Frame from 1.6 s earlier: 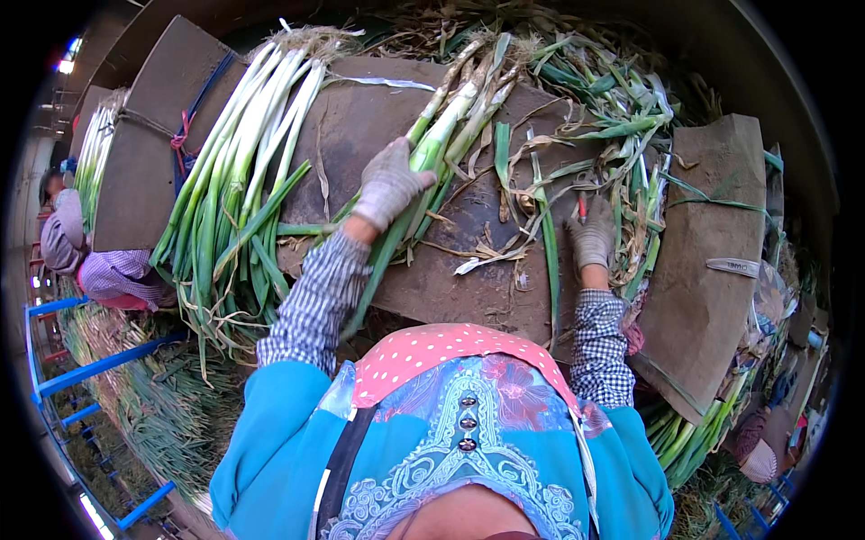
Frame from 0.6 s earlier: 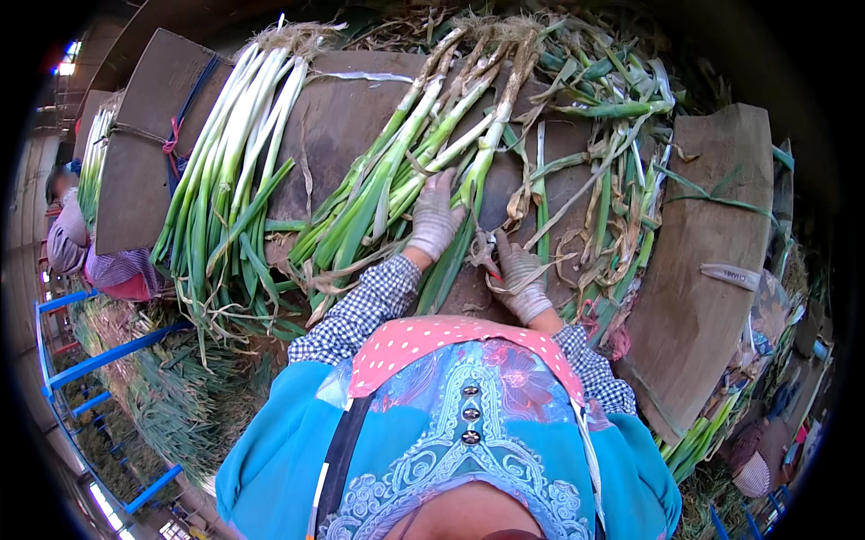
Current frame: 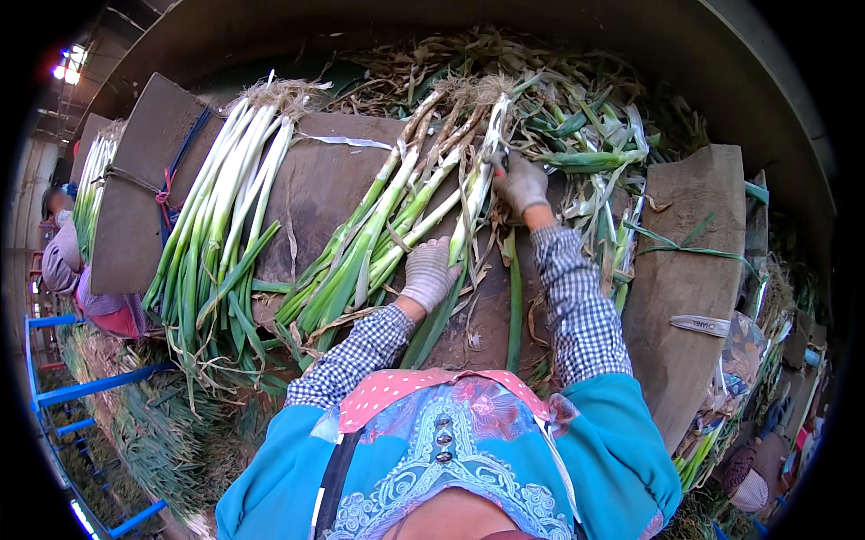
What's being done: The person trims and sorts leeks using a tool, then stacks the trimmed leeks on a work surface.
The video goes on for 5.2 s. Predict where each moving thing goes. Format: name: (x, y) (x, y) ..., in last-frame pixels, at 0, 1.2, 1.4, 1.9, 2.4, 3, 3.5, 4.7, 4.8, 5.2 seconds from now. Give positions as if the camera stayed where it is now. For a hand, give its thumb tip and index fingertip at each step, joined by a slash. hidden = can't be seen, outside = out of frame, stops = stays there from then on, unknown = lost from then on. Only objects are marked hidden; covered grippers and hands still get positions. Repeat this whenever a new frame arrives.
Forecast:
red-handled air peeling tool: (497, 163) (513, 255) (513, 255) (513, 255) (513, 255) (513, 255) (513, 255) (532, 247) (530, 247) (523, 290)
thick leek with long leaves: (466, 223) (363, 282) (370, 285) (368, 301) (413, 308) (346, 171) (240, 168) (228, 239) (271, 241) (271, 241)
left hand: (456, 268)/(445, 247) (355, 314)/(378, 299) (367, 315)/(375, 291) (356, 333)/(347, 302) (403, 307)/(394, 285) (356, 135)/(369, 134) (250, 119)/(254, 109) (241, 209)/(236, 195) (314, 215)/(311, 199) (434, 233)/(417, 203)
right hand: (494, 176)/(509, 166) (469, 199)/(476, 168) (457, 215)/(450, 212) (490, 177)/(489, 186) (727, 108)/(732, 109) (430, 244)/(423, 234) (336, 280)/(343, 275) (529, 254)/(559, 231) (527, 255)/(557, 230) (520, 298)/(542, 263)

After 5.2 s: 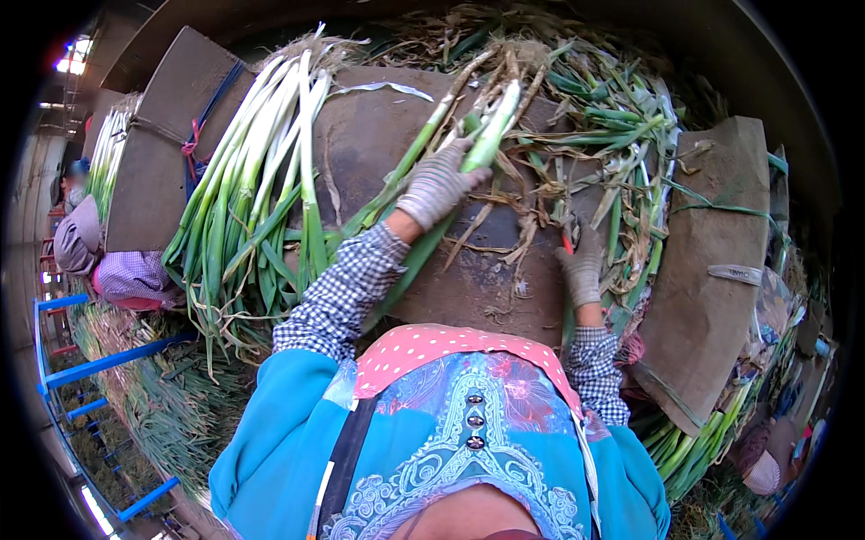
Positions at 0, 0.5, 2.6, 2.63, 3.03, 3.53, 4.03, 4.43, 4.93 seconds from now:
red-handled air peeling tool: (566, 239) (536, 296) (505, 252) (505, 255) (512, 219) (507, 256) stops
long leek with green leaves: (478, 155) (508, 200) (459, 163) (460, 164) (460, 168) (416, 148) (431, 164) (440, 166) (445, 189)
slender leek with green leaves: hidden hidden (491, 152) (491, 152) (491, 152) (457, 156) (451, 134) (455, 152) (460, 186)
left hand: (483, 175)/(463, 148) (505, 232)/(497, 207) (467, 188)/(446, 171) (468, 188)/(446, 170) (470, 199)/(450, 179) (415, 174)/(400, 155) (432, 187)/(416, 167) (438, 197)/(422, 174) (452, 224)/(435, 206)
right hand: (561, 248)/(582, 215) (535, 310)/(541, 264) (507, 267)/(513, 225) (506, 270)/(511, 228) (504, 239)/(513, 213) (499, 277)/(503, 232) (493, 273)/(500, 231) stops

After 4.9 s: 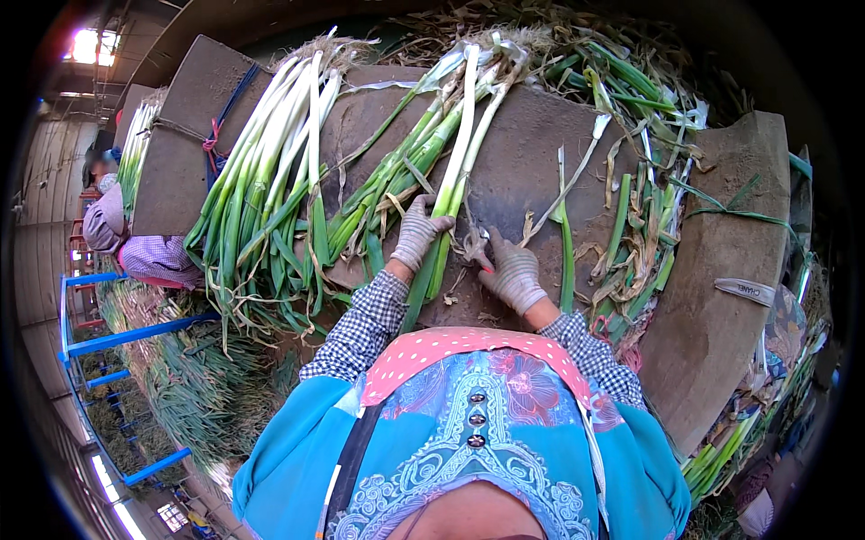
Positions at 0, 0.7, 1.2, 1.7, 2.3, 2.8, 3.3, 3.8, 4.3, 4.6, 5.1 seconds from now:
red-handled air peeling tool: (481, 256) (475, 263) (501, 166) (497, 163) (525, 161) stops
long leek with green leaves: (447, 186) (440, 197) (428, 215) (423, 211) (430, 215) (487, 208) (418, 268) (346, 257) (327, 281) (300, 132) (145, 115)
slender leek with green leaves: (461, 184) (455, 197) (443, 223) (439, 222) (447, 236) (496, 219) (428, 275) (368, 260) (341, 288) (322, 125) (158, 107)
left hand: (453, 221)/(439, 202) (441, 233)/(437, 216) (428, 244)/(430, 229) (421, 247)/(428, 234) (424, 254)/(439, 236) (485, 240)/(478, 214) (417, 314)/(422, 286) (343, 313)/(367, 295) (328, 333)/(356, 301) (313, 158)/(341, 125) (120, 105)/(129, 85)
right hand: (486, 270)/(494, 230) (482, 276)/(490, 233) (497, 184)/(513, 164) (495, 173)/(512, 154) (474, 185)/(476, 185) (512, 170)/(504, 162) (592, 72)/(573, 72) (608, 72)/(626, 72) (676, 111)/(675, 110) (466, 137)/(466, 93) (561, 143)/(562, 105)

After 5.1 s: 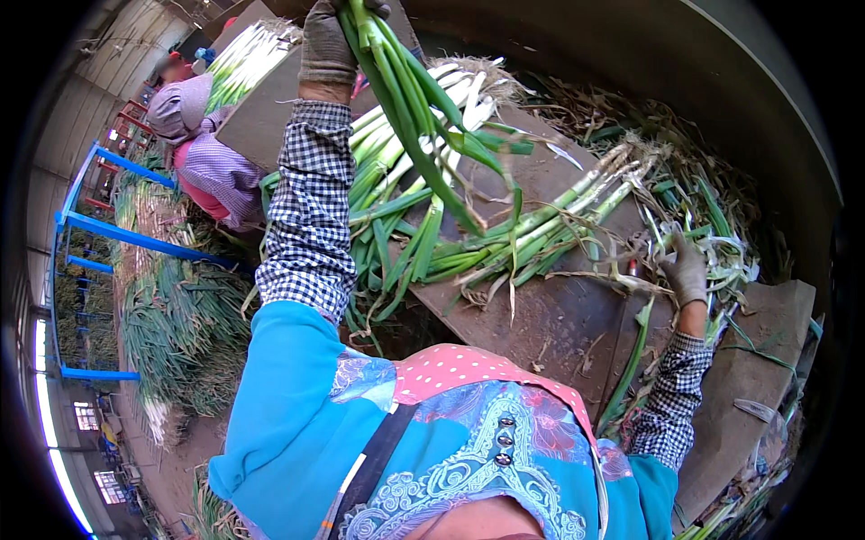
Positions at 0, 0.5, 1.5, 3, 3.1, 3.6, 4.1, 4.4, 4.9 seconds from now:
red-handled air peeling tool: (634, 263) (634, 263) (634, 263) (644, 259) (649, 271) (586, 336) (560, 361) (561, 342) (569, 323)
long leek with green leaves: (354, 16) (382, 46) (360, 132) hidden hidden hidden hidden hidden hidden
slender leek with green leaves: (370, 20) (398, 52) (373, 140) hidden hidden hidden hidden hidden hidden
slim leek with brown skin: hidden hidden hidden (590, 232) (591, 228) (517, 228) stops
left hand: outside (379, 15)/(390, 3) (373, 149)/(366, 124) (565, 269)/(559, 245) (569, 258)/(562, 242) (542, 286)/(534, 269) (550, 289)/(543, 270) (545, 280)/(543, 274) (547, 286)/(547, 281)
right hand: (662, 260)/(674, 230) (439, 151)/(442, 140) (658, 326)/(664, 325) (617, 276)/(643, 255) (630, 283)/(652, 261) (574, 351)/(590, 314) (551, 376)/(564, 334) (552, 360)/(568, 319) (561, 343)/(576, 305)

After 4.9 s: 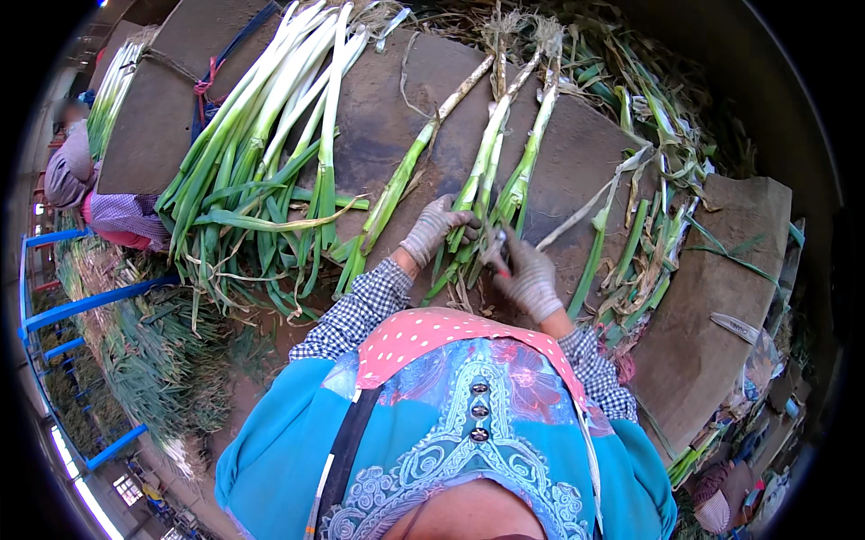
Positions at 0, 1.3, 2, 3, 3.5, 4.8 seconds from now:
red-handled air peeling tool: (497, 256) (520, 144) (513, 195) (506, 251) (489, 267) (459, 175)
leek with short green leaves: (472, 186) (454, 232) (447, 226) (444, 181) (443, 201) (404, 253)
thin leek with short leaves: (488, 182) (488, 182) (488, 182) (488, 182) (464, 197) hidden
left hand: (469, 214)/(470, 206) (445, 287)/(446, 257) (433, 286)/(423, 252) (452, 204)/(434, 186) (459, 216)/(445, 200) (405, 276)/(416, 263)
right hand: (500, 272)/(509, 226) (519, 159)/(535, 133) (514, 206)/(529, 177) (507, 268)/(514, 222) (494, 282)/(501, 236) (464, 197)/(474, 169)

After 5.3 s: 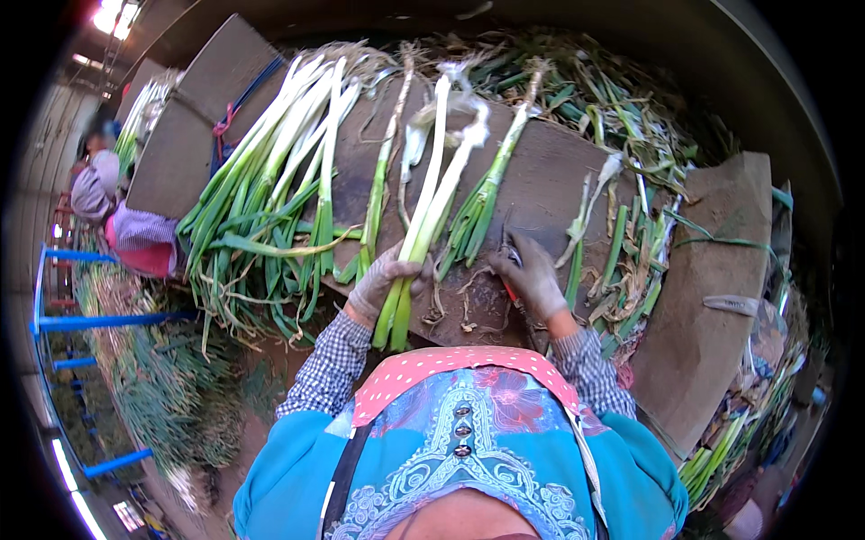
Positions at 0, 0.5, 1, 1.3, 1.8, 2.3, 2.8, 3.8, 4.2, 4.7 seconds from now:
red-handled air peeling tool: (508, 277) (510, 284) (510, 284) (510, 284) (508, 273) (543, 274) (519, 298) (571, 163) (565, 217) (565, 217)
leek with short green leaves: (409, 247) (412, 285) (411, 277) (216, 202) hidden hidden hidden hidden hidden hidden
thin leek with short leaves: (424, 247) (487, 248) (429, 268) (227, 192) hidden hidden hidden hidden hidden hidden
slim leek with brown skin: (380, 182) (380, 182) (380, 182) (380, 182) (372, 177) (488, 190) (529, 201) (526, 202) (531, 196) (508, 229)
left hand: (416, 264)/(432, 247) (406, 315)/(422, 307) (347, 337)/(378, 322) (219, 240)/(226, 220) (391, 201)/(374, 197) (472, 230)/(479, 216) (500, 241)/(497, 219) (487, 241)/(495, 227) (483, 261)/(482, 244) (472, 278)/(472, 266)
right hand: (490, 263)/(510, 233) (585, 111)/(575, 114) (739, 138)/(740, 136) (714, 160)/(723, 154) (512, 279)/(542, 250) (537, 289)/(558, 260) (516, 313)/(534, 281) (568, 173)/(582, 165) (582, 163)/(582, 164) (570, 172)/(571, 172)

